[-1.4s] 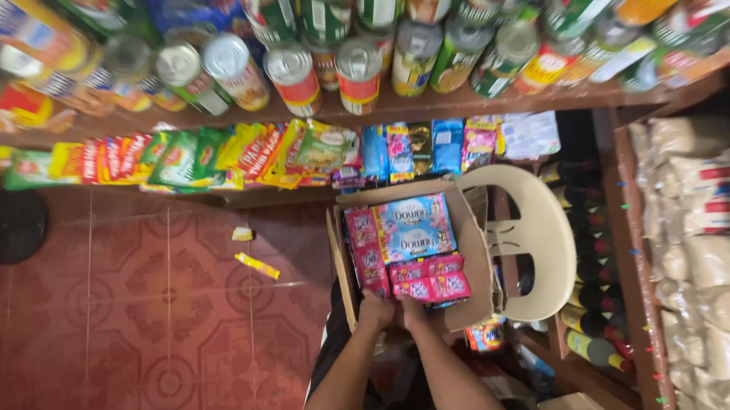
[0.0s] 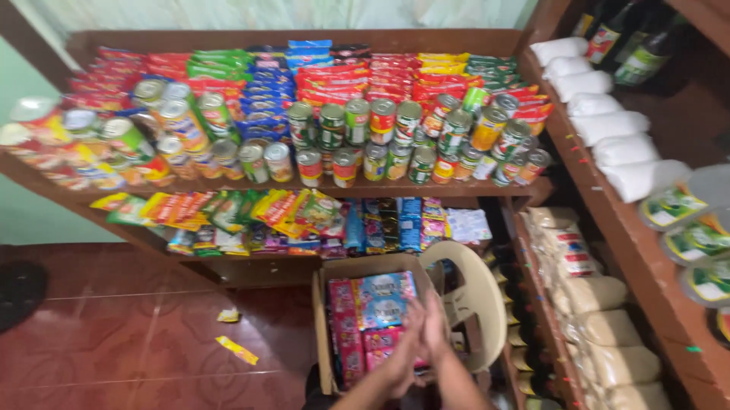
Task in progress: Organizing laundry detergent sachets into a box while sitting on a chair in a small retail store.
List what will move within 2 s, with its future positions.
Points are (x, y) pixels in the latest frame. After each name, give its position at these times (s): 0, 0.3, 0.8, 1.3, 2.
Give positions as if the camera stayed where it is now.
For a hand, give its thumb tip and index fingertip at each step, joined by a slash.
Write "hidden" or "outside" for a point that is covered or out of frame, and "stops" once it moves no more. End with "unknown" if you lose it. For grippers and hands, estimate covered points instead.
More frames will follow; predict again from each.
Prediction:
left hand: (407, 318)/(417, 318) (376, 297)/(388, 295) (367, 288)/(380, 286) (371, 290)/(406, 291) (390, 295)/(417, 291)
right hand: (428, 295)/(404, 297) (403, 305)/(385, 300) (392, 310)/(383, 297) (404, 297)/(405, 283) (420, 292)/(403, 284)

